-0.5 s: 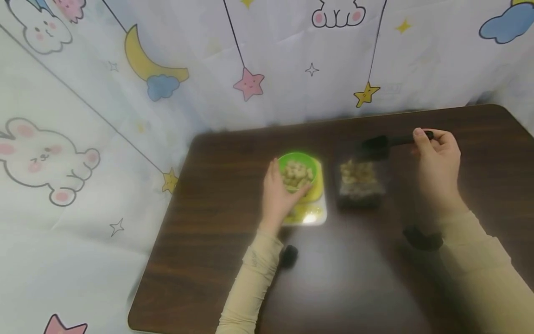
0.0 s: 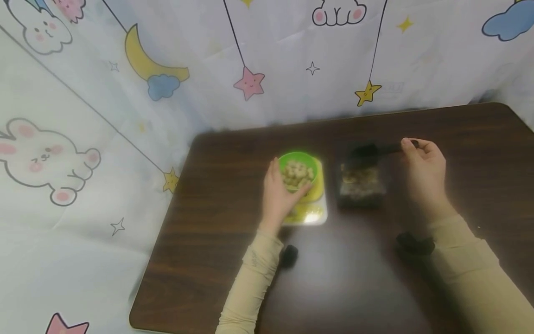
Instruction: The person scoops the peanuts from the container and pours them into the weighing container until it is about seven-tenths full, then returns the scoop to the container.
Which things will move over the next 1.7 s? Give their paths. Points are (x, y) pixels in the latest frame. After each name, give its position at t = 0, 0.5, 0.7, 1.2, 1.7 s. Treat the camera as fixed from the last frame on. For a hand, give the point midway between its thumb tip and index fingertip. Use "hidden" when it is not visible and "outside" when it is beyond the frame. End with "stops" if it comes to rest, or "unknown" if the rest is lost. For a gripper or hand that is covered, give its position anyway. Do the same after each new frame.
left hand: (295, 170) (306, 165) (318, 162) (351, 165) (357, 169)
right hand: (408, 141) (406, 140) (406, 140) (404, 144) (394, 146)

